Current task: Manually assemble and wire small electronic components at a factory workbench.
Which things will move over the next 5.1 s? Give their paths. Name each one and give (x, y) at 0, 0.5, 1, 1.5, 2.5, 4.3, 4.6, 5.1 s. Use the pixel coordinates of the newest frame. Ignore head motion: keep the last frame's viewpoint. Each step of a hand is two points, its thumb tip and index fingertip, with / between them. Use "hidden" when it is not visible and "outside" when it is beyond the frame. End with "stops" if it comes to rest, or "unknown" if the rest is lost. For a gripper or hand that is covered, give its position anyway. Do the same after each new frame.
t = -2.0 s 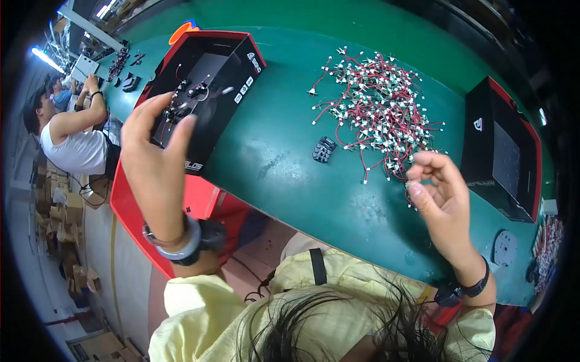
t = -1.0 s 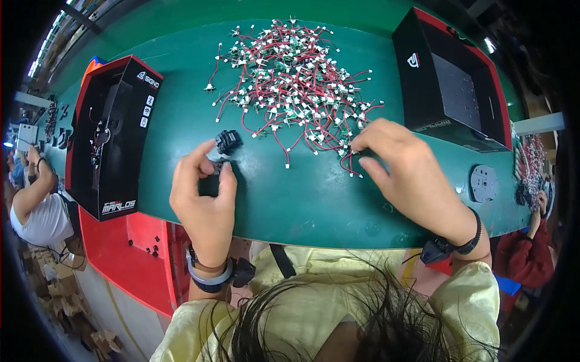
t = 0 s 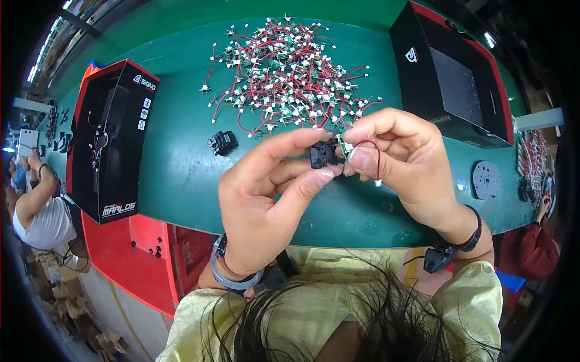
small circuit board with red wire: (345, 148) (335, 155) (327, 156) (326, 161) (323, 167) (327, 165) stops
left hand: (322, 172)/(311, 130) (327, 172)/(313, 135) (318, 169)/(309, 136) (317, 166)/(317, 141) (314, 169)/(314, 146) (329, 172)/(322, 150) stops
right hand: (360, 155)/(348, 134) (342, 163)/(335, 144) (350, 157)/(336, 125) (343, 158)/(334, 139) (338, 169)/(338, 152) (347, 158)/(340, 131) (346, 161)/(342, 143) (345, 162)/(335, 141)

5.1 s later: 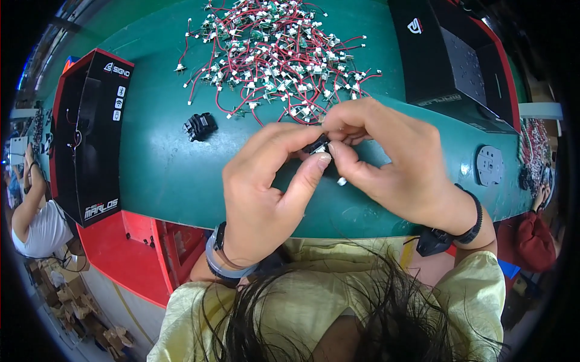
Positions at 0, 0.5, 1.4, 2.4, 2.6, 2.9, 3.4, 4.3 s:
black plastic housing: (316, 144) (302, 149) (321, 151) (320, 135) (323, 144) (319, 143) (315, 147) (315, 149)
left hand: (322, 157)/(315, 132) (322, 168)/(303, 126) (298, 157)/(303, 154) (314, 161)/(305, 135) (317, 166)/(308, 132) (315, 164)/(302, 130) stops
right hand: (340, 144)/(328, 120) (336, 158)/(327, 144) (339, 163)/(322, 133) (338, 153)/(326, 123) (337, 159)/(334, 137) (335, 160)/(343, 137) (336, 156)/(341, 132) (327, 161)/(338, 141)

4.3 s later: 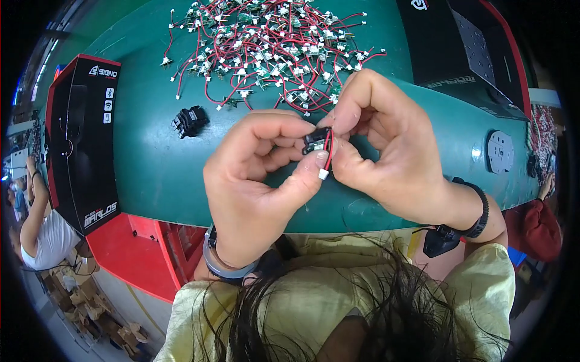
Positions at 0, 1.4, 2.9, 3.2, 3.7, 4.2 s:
black plastic housing: (316, 138) (317, 153) hidden hidden hidden hidden
cluster of black plastic housings: (190, 121) (190, 121) (190, 121) (180, 141) (218, 157) (234, 164)
left hand: (321, 159)/(302, 123) (324, 169)/(307, 127) (191, 153)/(165, 138) (201, 137)/(184, 122) (218, 171)/(207, 110) (254, 178)/(216, 147)
right hand: (330, 151)/(342, 129) (347, 155)/(327, 97) (347, 211)/(329, 198) (373, 214)/(363, 203) (380, 170)/(372, 155) (345, 134)/(338, 119)

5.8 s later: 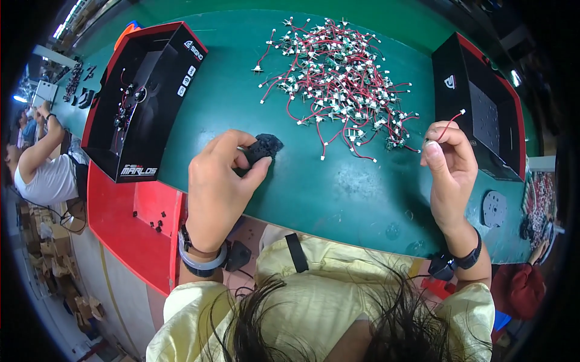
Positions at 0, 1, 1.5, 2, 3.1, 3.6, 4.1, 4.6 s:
black plastic housing: (255, 153) (375, 162) (366, 159) (361, 162) (362, 157) (364, 153) (367, 165) (368, 159)
small circuit board with red wire: (428, 143) (387, 161) (396, 151) (376, 160) (366, 156) (364, 162) (369, 171) (366, 166)
left hand: (257, 162)/(249, 148) (376, 180)/(377, 145) (370, 180)/(364, 143) (373, 183)/(355, 145) (364, 175)/(359, 135) (360, 174)/(364, 143) (360, 181)/(370, 151) (361, 171)/(369, 150)
right hand: (427, 148)/(431, 138) (394, 163)/(392, 155) (402, 152)/(402, 138) (388, 159)/(383, 149) (385, 166)/(384, 145) (383, 163)/(381, 139) (374, 170)/(383, 139) (371, 173)/(380, 142)

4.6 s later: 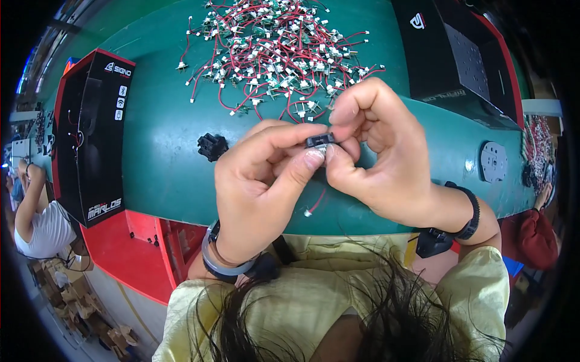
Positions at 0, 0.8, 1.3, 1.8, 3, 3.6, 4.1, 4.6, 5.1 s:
black plastic housing: (320, 140) (313, 140) (307, 139) (310, 133) (315, 138) (306, 158) (69, 173) hidden hidden
small circuit board with red wire: (320, 149) (316, 148) (312, 144) (311, 144) (317, 146) (306, 148) (69, 169) hidden hidden
left hand: (314, 156)/(319, 129) (312, 151)/(301, 129) (312, 144)/(302, 128) (297, 146)/(296, 129) (314, 152)/(309, 128) (315, 180)/(301, 136) (69, 181)/(57, 175) (249, 190)/(237, 149) (321, 181)/(340, 152)
right hand: (330, 154)/(331, 115) (335, 144)/(354, 83) (324, 142)/(338, 88) (333, 147)/(328, 87) (331, 150)/(332, 120) (336, 147)/(317, 142) (333, 157)/(325, 152) (280, 209)/(267, 155) (517, 173)/(525, 169)

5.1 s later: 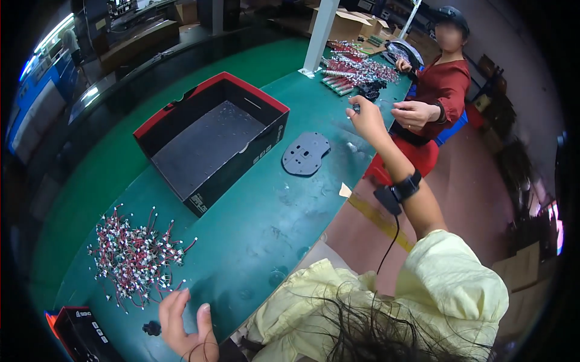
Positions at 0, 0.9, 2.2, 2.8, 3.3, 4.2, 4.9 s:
cluster of black plastic housings: (152, 328) (162, 342) (159, 333) (154, 332) (149, 330) stops
black plastic housing: (356, 109) (342, 125) hidden hidden hidden hidden hidden
black plastic housing: hidden hidden hidden (162, 326) (183, 289) stops
small circuit board with red wire: hidden hidden (181, 252) (173, 278) (175, 286) (176, 288) (184, 294)
left hand: (198, 307)/(182, 291) (165, 334)/(149, 327) (168, 336)/(155, 337) (171, 320)/(154, 321) (194, 293)/(172, 282) (198, 294)/(172, 288) (194, 297)/(167, 291)
right hand: (345, 113)/(347, 101) (208, 307)/(201, 303) (191, 246)/(182, 241) (171, 275)/(168, 271) (173, 279)/(175, 280) (174, 285)/(174, 279) (193, 297)/(182, 291)

